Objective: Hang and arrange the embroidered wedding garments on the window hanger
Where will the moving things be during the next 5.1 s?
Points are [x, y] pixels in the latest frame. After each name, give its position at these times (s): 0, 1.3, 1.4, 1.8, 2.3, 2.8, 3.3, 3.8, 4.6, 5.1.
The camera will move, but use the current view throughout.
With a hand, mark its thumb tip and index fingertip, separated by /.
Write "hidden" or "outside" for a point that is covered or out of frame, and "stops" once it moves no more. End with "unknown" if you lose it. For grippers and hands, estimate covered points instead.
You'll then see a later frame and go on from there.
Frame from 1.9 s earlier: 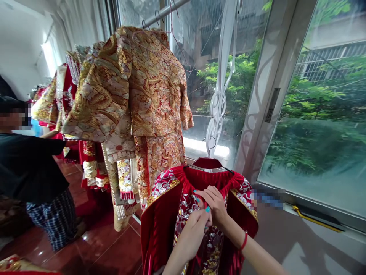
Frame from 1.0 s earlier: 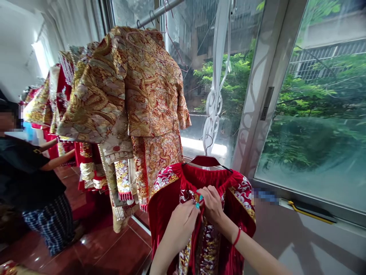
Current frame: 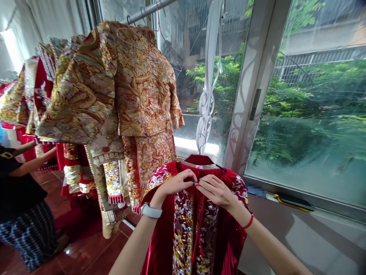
red pleated embroidered skirt: [196, 222] [191, 214] [190, 214] [196, 215] [197, 213] [192, 217] [193, 218] [193, 218] [194, 221] [192, 224]
left hand: [194, 183]/[197, 184] [136, 205]/[135, 210] [145, 202]/[143, 202] [194, 182]/[195, 183] [185, 176]/[176, 184] [183, 178]/[183, 178] [197, 178]/[204, 177] [199, 178]/[203, 179] [195, 180]/[194, 182] [185, 188]/[185, 188]
right hand: [201, 190]/[196, 191] [222, 189]/[210, 187] [218, 186]/[208, 185] [215, 183]/[210, 184] [218, 180]/[216, 181] [216, 179]/[212, 181] [196, 178]/[194, 181] [205, 175]/[201, 182] [213, 174]/[212, 178] [217, 180]/[217, 184]

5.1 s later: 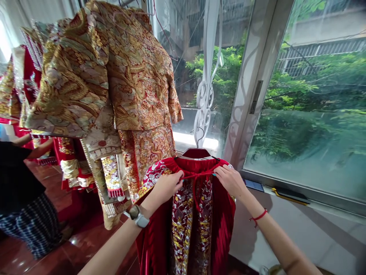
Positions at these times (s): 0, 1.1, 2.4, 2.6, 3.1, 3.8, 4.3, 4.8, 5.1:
red pleated embroidered skirt: [189, 216] [191, 213] [190, 214] [191, 215] [193, 210] [193, 208] [186, 211] [185, 214] [191, 208]
left hand: [182, 182]/[183, 181] [163, 159]/[164, 151] [150, 177]/[162, 159] [148, 172]/[164, 162] [175, 188]/[180, 173] [192, 203]/[200, 191] [164, 196]/[178, 185] [164, 205]/[175, 190] [173, 201]/[175, 184]
right hand: [215, 174]/[214, 177] [230, 173]/[228, 165] [231, 167]/[225, 167] [232, 167]/[225, 169] [230, 178]/[229, 165] [227, 176]/[226, 161] [229, 177]/[221, 162] [234, 183]/[229, 168] [239, 199]/[240, 184]

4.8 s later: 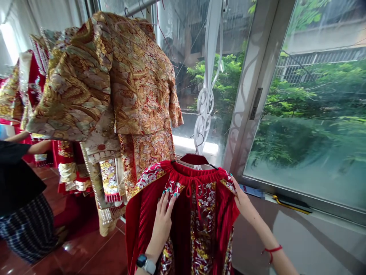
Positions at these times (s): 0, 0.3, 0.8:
red pleated embroidered skirt: [184, 222] [190, 216] [193, 211]
left hand: [163, 212]/[174, 196] [172, 208]/[175, 190] [161, 167]/[162, 159]
right hand: [234, 191]/[230, 174] [240, 207]/[240, 191] [220, 171]/[217, 163]

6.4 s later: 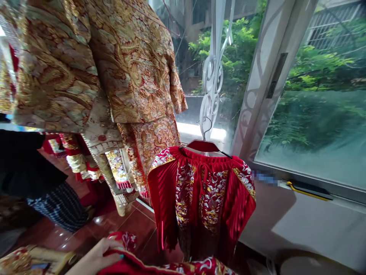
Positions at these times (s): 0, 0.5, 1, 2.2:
red pleated embroidered skirt: [198, 202] [203, 211] [218, 207] [205, 203]
red jacket with gold embroidery: [154, 266] hidden hidden [135, 217]

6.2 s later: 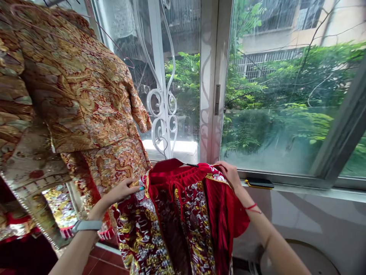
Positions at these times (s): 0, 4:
red jacket with gold embroidery: [149, 233] [167, 212]
left hand: [144, 187]/[138, 190] [120, 209]/[97, 204]
right hand: [216, 163]/[214, 163] [217, 187]/[221, 176]

